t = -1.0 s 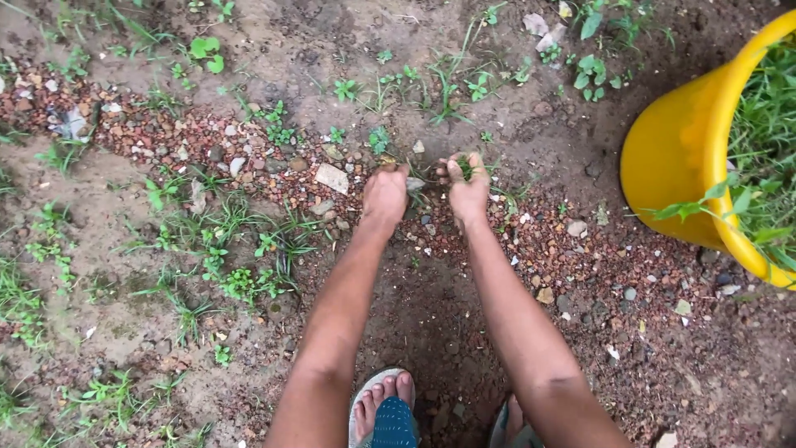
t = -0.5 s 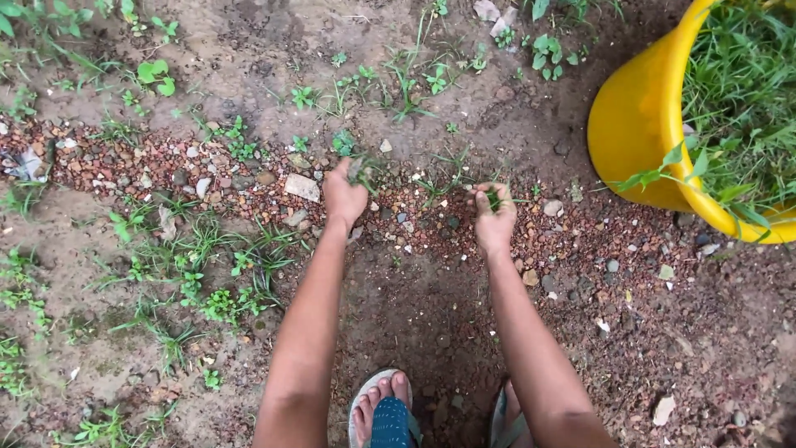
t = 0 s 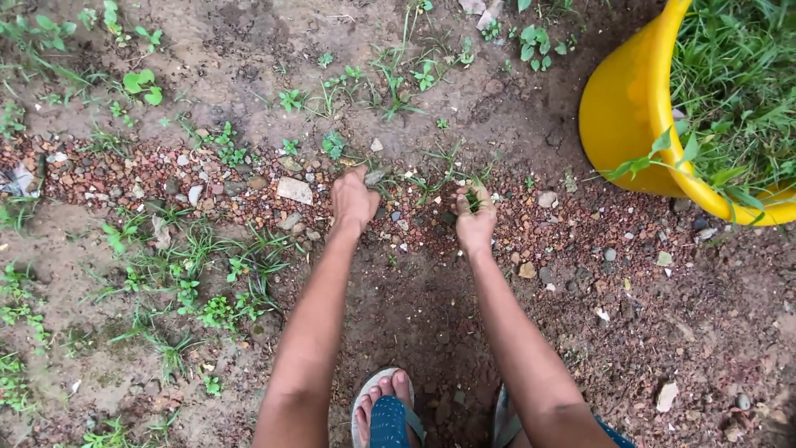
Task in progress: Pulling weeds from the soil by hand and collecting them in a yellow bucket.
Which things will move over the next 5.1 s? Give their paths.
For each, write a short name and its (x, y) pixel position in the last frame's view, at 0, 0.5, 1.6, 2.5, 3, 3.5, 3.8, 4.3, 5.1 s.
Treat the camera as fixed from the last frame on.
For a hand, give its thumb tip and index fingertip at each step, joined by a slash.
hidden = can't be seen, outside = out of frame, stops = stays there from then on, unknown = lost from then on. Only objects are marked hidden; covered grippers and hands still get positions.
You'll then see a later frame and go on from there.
bunch of green grass weeds: (473, 199) (491, 198) (493, 177) (545, 215) (537, 184) (484, 161) (412, 155) (357, 147) (337, 157)
bunch of weeds with a grey leaf: (376, 180) (439, 203) (460, 173) (486, 221) (444, 175) (424, 164) (376, 157) (327, 152) (307, 161)
left hand: (373, 200)/(372, 178) (435, 189)/(437, 185) (440, 175)/(454, 162) (467, 220)/(481, 211) (448, 188)/(432, 169) (435, 177)/(418, 157) (383, 166)/(367, 149) (321, 169)/(320, 147) (311, 174)/(312, 163)
right hand: (461, 195)/(458, 190) (474, 200)/(477, 192) (483, 182)/(488, 172) (526, 217)/(533, 212) (524, 188)/(528, 186) (462, 160)/(461, 154) (402, 169)/(403, 161) (362, 163)/(360, 153) (343, 166)/(342, 161)

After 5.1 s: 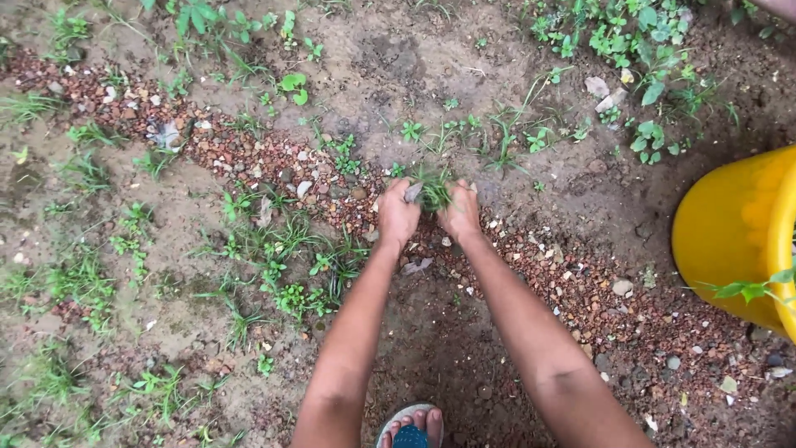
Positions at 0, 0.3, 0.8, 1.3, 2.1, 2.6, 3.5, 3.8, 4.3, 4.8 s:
bunch of green grass weeds: (439, 193) (430, 211) (459, 219) (389, 255) (379, 266) (371, 265) (377, 238) (349, 252) (351, 244) (342, 244)
bunch of weeds with a grey leaf: (417, 190) (388, 183) (400, 185) (375, 214) (335, 257) (322, 252) (325, 312) (312, 304) (327, 271) (233, 273)
left hand: (416, 203)/(420, 194) (382, 194)/(381, 184) (405, 203)/(406, 190) (351, 258)/(351, 257) (324, 279)/(332, 264) (316, 267)/(326, 250) (325, 337)/(325, 308) (309, 323)/(315, 300) (321, 290)/(321, 265) (251, 275)/(240, 255)
right hand: (442, 203)/(442, 198) (435, 225)/(432, 219) (445, 241)/(443, 231) (384, 275)/(384, 263) (392, 286)/(389, 266) (362, 274)/(359, 266) (371, 254)/(366, 244) (346, 265)/(336, 249) (358, 240)/(350, 231) (336, 244)/(332, 230)

